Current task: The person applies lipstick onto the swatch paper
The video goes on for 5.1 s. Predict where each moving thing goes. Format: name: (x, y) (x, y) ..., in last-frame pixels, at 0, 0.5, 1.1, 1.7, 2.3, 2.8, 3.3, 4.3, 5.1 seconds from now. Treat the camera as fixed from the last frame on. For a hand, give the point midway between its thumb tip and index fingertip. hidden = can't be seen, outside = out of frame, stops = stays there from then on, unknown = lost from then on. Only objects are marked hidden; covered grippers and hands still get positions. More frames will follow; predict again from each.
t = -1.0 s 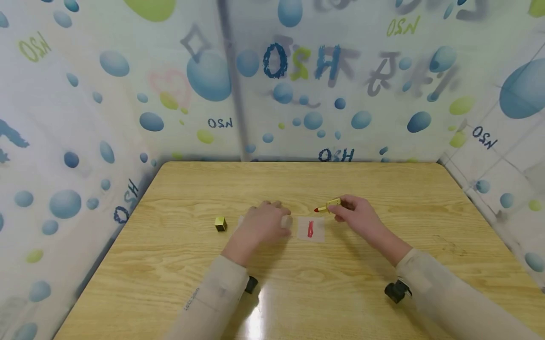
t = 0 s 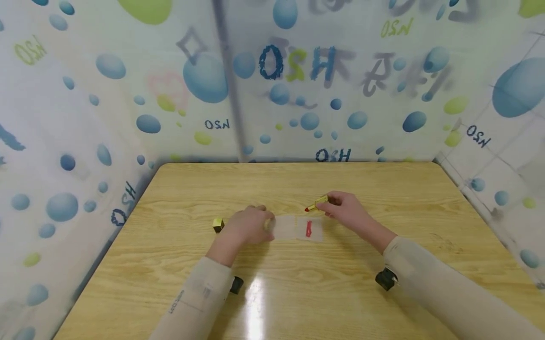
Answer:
gold tube of red lipstick: (320, 202) (295, 205) (292, 207) (292, 206) (292, 206) (292, 207) (292, 207) (295, 217) (294, 217)
right hand: (314, 206) (289, 208) (284, 209) (285, 210) (286, 210) (284, 210) (285, 211) (287, 220) (286, 221)

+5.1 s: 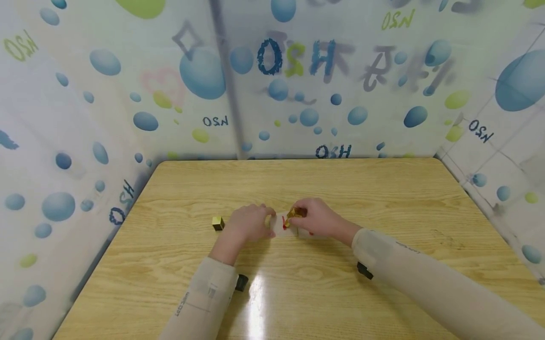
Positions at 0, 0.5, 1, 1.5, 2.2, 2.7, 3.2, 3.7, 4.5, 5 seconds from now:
gold tube of red lipstick: (294, 214) (293, 209) (289, 205) (290, 209) (293, 211) (300, 199) (310, 199) (322, 201) (333, 202) (335, 201)
left hand: (272, 225) (271, 225) (271, 225) (271, 225) (270, 225) (271, 225) (272, 227) (268, 225) (246, 232) (254, 236)
right hand: (285, 219) (283, 214) (282, 210) (282, 214) (284, 215) (292, 202) (306, 199) (321, 203) (331, 201) (333, 201)

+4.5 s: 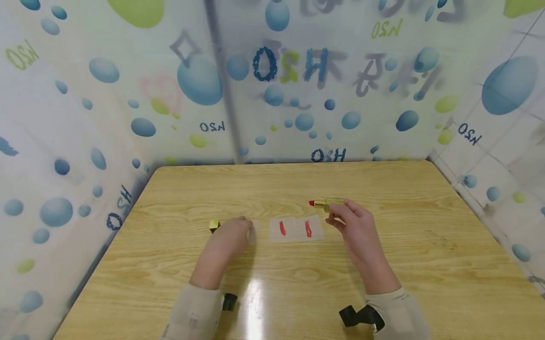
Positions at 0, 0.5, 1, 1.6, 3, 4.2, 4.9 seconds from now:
gold tube of red lipstick: (328, 204) (329, 202) (325, 195) (281, 189) (261, 207) stops
left hand: (243, 235) (251, 238) (258, 230) (245, 229) (241, 226) (240, 230) (240, 230)
right hand: (326, 202) (327, 202) (325, 196) (274, 194) (254, 211) stops

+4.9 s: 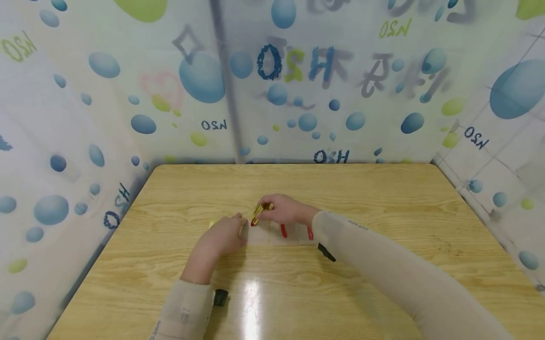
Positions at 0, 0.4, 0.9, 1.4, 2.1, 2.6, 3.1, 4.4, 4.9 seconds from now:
gold tube of red lipstick: (260, 211) (260, 211) (260, 212) (258, 212) (258, 213) (260, 216) (262, 220) (264, 221) (260, 217)
right hand: (252, 215) (251, 215) (253, 215) (250, 216) (251, 217) (252, 222) (254, 226) (256, 225) (252, 220)

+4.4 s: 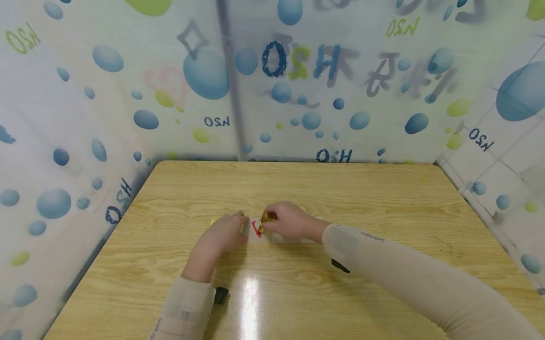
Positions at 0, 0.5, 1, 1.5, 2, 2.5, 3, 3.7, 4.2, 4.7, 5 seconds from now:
gold tube of red lipstick: (267, 219) (263, 215) (260, 210) (261, 210) (264, 214) (267, 219) (269, 222) (270, 219) (282, 209) (300, 199) (307, 202)
left hand: (242, 229) (242, 229) (242, 230) (242, 230) (242, 229) (242, 229) (242, 230) (241, 229) (241, 229) (249, 221) (260, 223)
right hand: (258, 224) (255, 218) (253, 214) (254, 214) (256, 218) (259, 224) (261, 228) (261, 224) (273, 212) (296, 200) (304, 203)

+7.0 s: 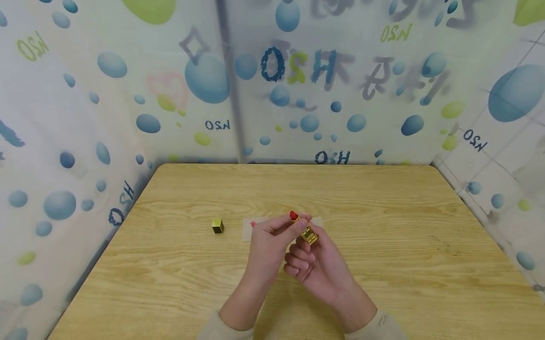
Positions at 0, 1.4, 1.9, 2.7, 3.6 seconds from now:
gold tube of red lipstick: (305, 230) (302, 228) (308, 235) (309, 229) (338, 210)
left hand: (303, 220) (305, 220) (306, 220) (305, 216) (276, 207)
right hand: (304, 235) (292, 237) (295, 239) (299, 231) (330, 213)

